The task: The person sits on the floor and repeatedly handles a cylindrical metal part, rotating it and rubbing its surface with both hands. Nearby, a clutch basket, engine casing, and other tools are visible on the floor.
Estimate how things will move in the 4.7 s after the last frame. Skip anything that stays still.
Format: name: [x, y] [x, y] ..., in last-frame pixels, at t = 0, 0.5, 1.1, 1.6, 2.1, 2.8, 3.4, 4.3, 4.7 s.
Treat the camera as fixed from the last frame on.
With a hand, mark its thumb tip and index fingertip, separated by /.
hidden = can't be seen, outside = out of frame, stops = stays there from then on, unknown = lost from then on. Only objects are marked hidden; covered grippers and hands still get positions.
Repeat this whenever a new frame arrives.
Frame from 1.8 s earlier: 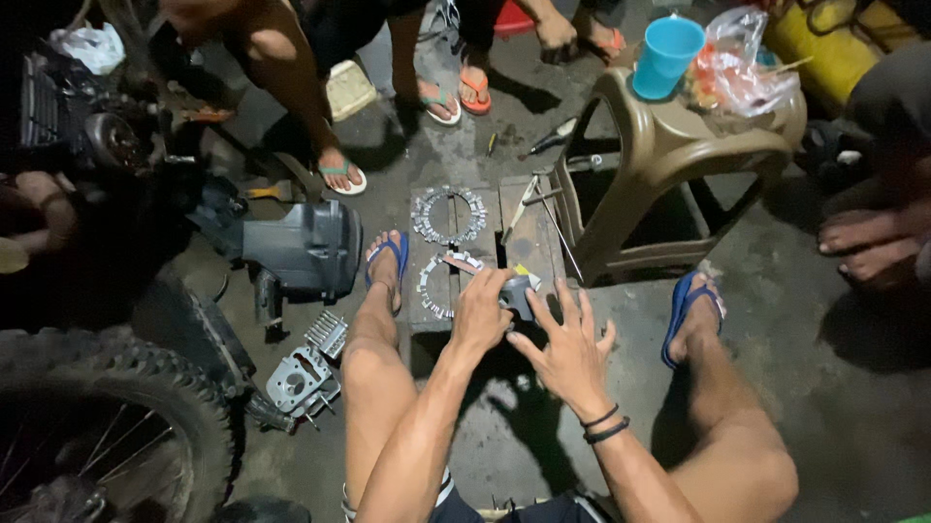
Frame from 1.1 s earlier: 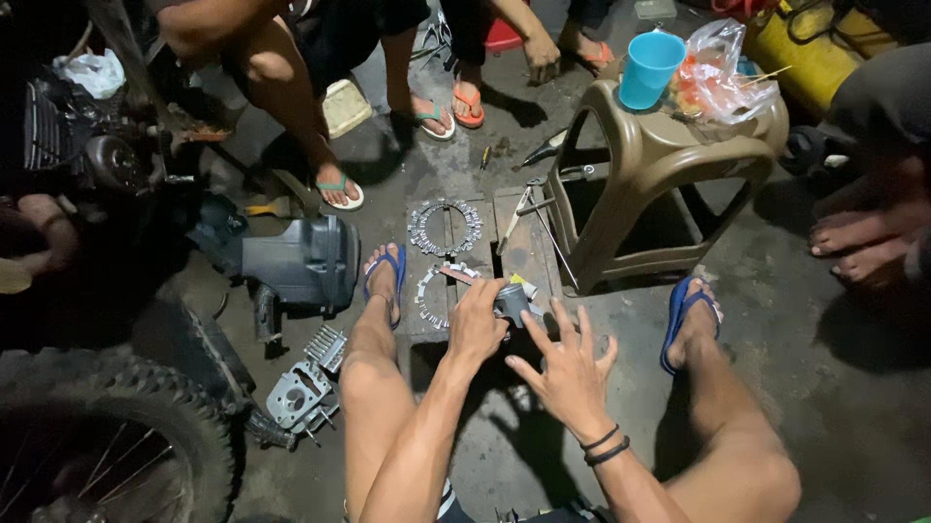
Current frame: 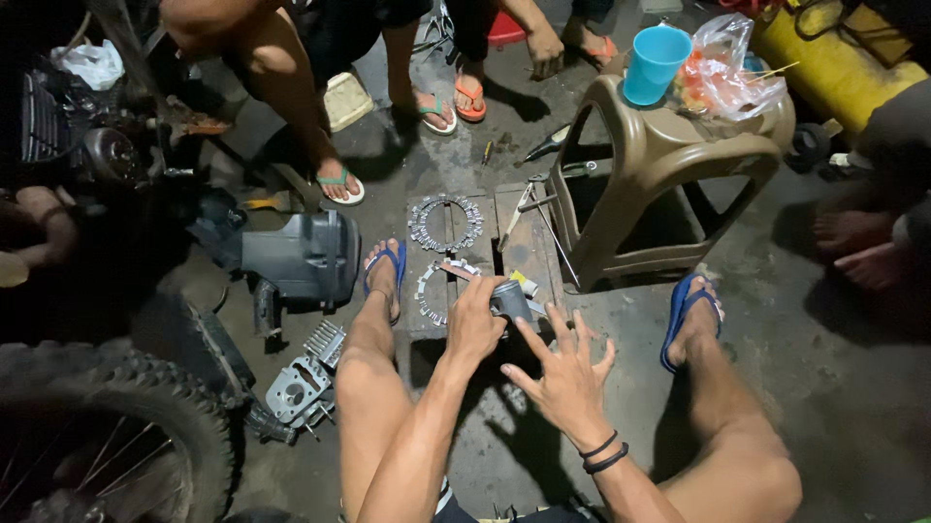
gray metal piston: [511, 301] [504, 306] [497, 312] [496, 317] [492, 305] [492, 310] stops
left hand: [492, 318]/[505, 282] [491, 321]/[496, 284] [493, 343]/[487, 289] [490, 343]/[488, 292] [494, 333]/[472, 285] [494, 338]/[479, 291] stops
right hand: [506, 371]/[518, 321] [508, 357]/[525, 318] [505, 359]/[521, 322] [507, 356]/[525, 318] [505, 348]/[533, 304] [494, 342]/[517, 300] [490, 349]/[508, 311] [484, 353]/[500, 313] [491, 344]/[507, 307]

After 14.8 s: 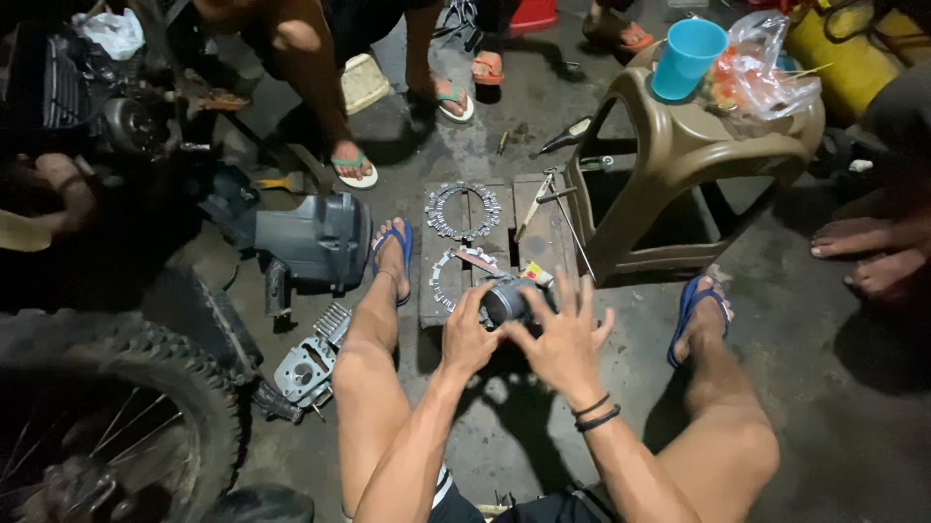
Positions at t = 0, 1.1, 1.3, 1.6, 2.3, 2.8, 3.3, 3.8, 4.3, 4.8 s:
right hand: [504, 325]/[523, 294] [513, 326]/[533, 291] [509, 326]/[530, 293] [516, 322]/[533, 288] [501, 330]/[511, 299] [509, 314]/[523, 284] [494, 334]/[504, 295] [499, 339]/[510, 299] [501, 353]/[513, 309] [501, 338]/[519, 296]

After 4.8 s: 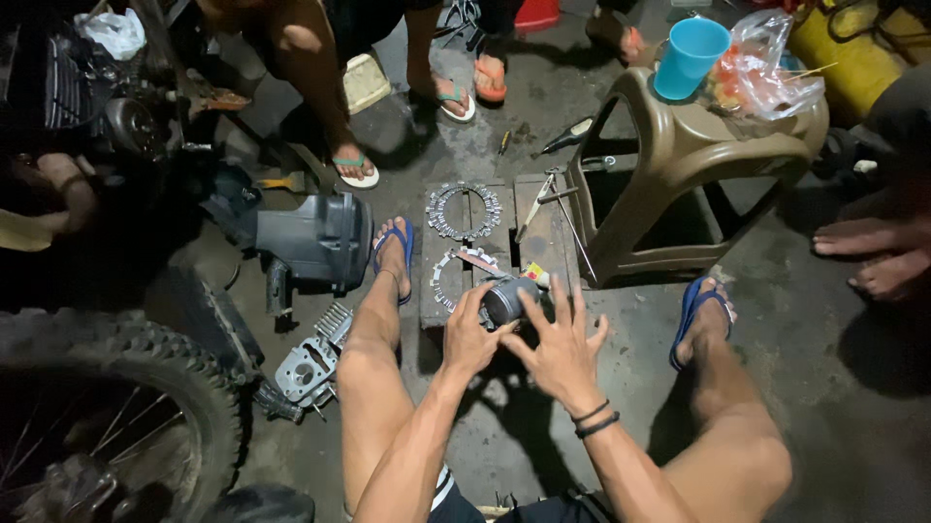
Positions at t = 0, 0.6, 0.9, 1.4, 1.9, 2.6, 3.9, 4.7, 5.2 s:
gray metal piston: [508, 301] [510, 298] [509, 299] [508, 296] [510, 293] [509, 292] [487, 261] [512, 256] [521, 276]
left hand: [512, 324]/[492, 283] [513, 322]/[490, 283] [511, 324]/[491, 282] [512, 321]/[490, 282] [513, 322]/[489, 280] [515, 317]/[488, 279] [458, 248]/[480, 249] [494, 234]/[506, 236] [516, 253]/[520, 247]
right hand: [501, 338]/[519, 296] [499, 346]/[523, 302] [498, 352]/[521, 308] [504, 325]/[531, 289] [508, 320]/[537, 288] [503, 323]/[534, 288] [556, 317]/[580, 249] [514, 326]/[523, 273] [523, 308]/[535, 259]

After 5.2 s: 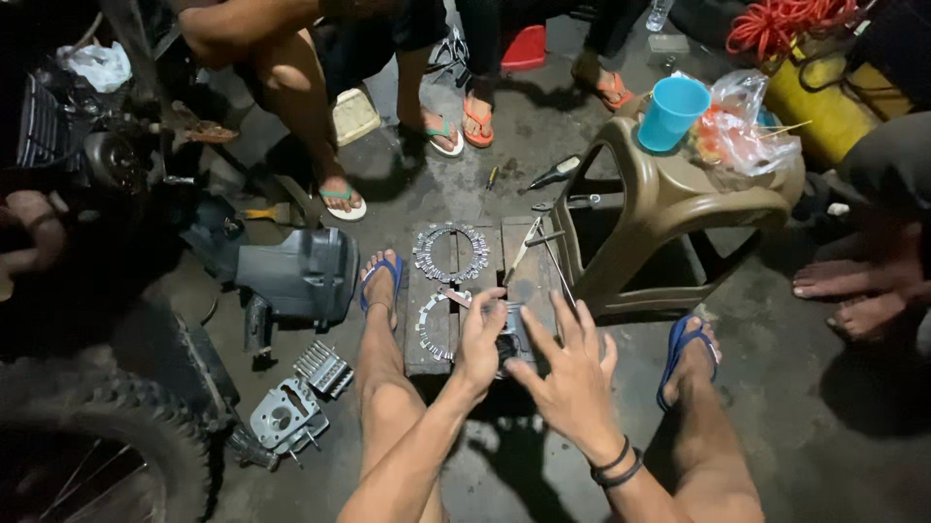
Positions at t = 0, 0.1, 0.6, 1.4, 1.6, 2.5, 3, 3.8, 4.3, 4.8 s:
gray metal piston: [508, 325] [500, 317] [504, 328] [499, 331] [490, 321] [498, 330] [497, 329] [489, 324] stops
left hand: [503, 303]/[507, 294] [491, 299]/[495, 290] [485, 306]/[500, 297] [480, 309]/[492, 301] [468, 304]/[483, 297] [484, 306]/[481, 293] [486, 307]/[484, 294] [478, 306]/[479, 297] [478, 309]/[479, 298] [470, 302]/[474, 295]
right hand: [510, 361]/[522, 310] [502, 386]/[512, 332] [501, 374]/[514, 318] [493, 375]/[507, 319] [490, 394]/[503, 338] [492, 376]/[503, 330] [492, 376]/[501, 326] [489, 379]/[499, 328] [490, 374]/[498, 324] [488, 387]/[500, 335]

